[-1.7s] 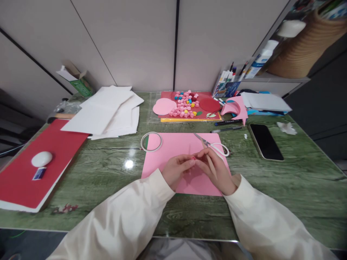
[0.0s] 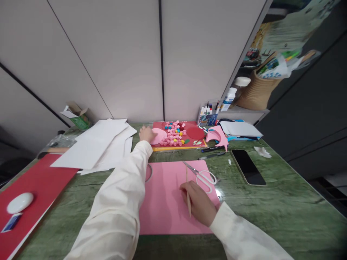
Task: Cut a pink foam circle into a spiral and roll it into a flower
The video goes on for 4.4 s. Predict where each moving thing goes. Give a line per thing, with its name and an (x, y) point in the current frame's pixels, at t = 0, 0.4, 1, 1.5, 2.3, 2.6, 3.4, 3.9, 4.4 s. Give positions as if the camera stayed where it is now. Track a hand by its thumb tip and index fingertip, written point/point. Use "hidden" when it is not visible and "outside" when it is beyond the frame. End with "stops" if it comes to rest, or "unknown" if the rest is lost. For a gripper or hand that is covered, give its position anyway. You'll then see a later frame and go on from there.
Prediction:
pink foam circle: (158, 135) (159, 138) (162, 143) (167, 157) (189, 150) (175, 145) (168, 136) stops
white-handled scissors: (201, 176) (201, 176) (197, 173) (209, 174) (238, 149) (224, 157) (218, 166) (211, 165) (212, 163)
thin wooden stick: (188, 191) (187, 192) (177, 211) stops
right hand: (186, 193)/(181, 192) (186, 195)/(179, 193) (202, 180)/(197, 175) (209, 175)/(211, 176) (206, 146)/(209, 156) (209, 155)/(201, 161) (204, 164)/(207, 172) (199, 165)/(202, 176) (200, 164)/(201, 176)

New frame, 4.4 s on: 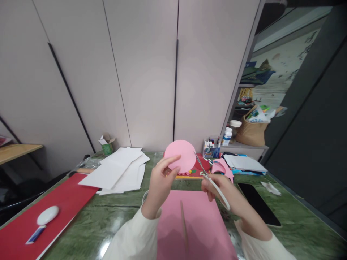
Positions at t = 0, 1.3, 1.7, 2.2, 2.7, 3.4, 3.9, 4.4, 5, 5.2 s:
left hand: (178, 167)/(180, 156) (178, 165)/(180, 158) (180, 168)/(180, 157) (180, 168)/(181, 158) (178, 166)/(181, 162) (185, 170)/(183, 162) (183, 168)/(183, 160) (184, 168)/(182, 157) (185, 171)/(185, 160) (186, 171)/(185, 160)

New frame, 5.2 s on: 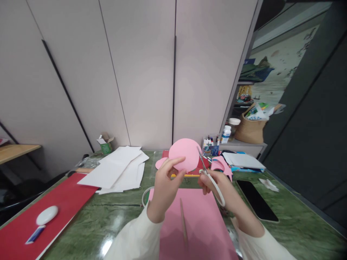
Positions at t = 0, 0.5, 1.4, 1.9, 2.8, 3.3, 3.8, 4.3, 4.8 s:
left hand: (184, 169)/(184, 159) (183, 169)/(184, 159) (179, 167)/(179, 155) (182, 168)/(180, 155) (181, 167)/(183, 160) (177, 166)/(182, 161) (181, 167)/(181, 157) (182, 167)/(182, 158) (178, 166)/(180, 156)

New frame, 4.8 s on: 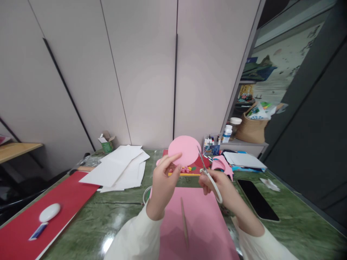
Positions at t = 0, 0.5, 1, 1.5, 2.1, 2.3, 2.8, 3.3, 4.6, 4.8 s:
right hand: (200, 176)/(202, 186) (197, 178)/(200, 188) (198, 176)/(199, 188) (197, 177)/(199, 188) (196, 178)/(199, 189) (196, 178)/(198, 188) stops

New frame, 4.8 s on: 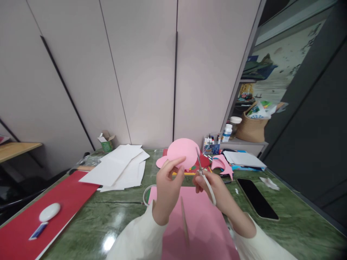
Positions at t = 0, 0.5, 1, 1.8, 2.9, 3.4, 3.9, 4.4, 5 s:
left hand: (183, 167)/(185, 158) (179, 165)/(183, 157) (183, 165)/(181, 155) (184, 166)/(184, 156) (181, 164)/(178, 152) (182, 166)/(181, 153) (182, 167)/(181, 153) stops

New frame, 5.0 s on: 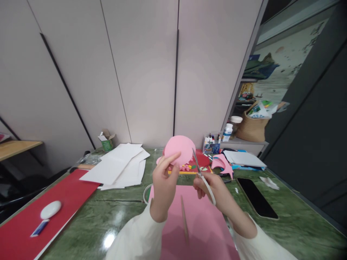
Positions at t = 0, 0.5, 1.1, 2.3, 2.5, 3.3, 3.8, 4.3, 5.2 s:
left hand: (178, 163)/(180, 154) (182, 164)/(182, 154) (182, 164)/(182, 154) (184, 165)/(185, 157) (183, 165)/(184, 157) (182, 163)/(181, 154) (185, 165)/(184, 155) (184, 164)/(184, 156) (181, 163)/(180, 155)

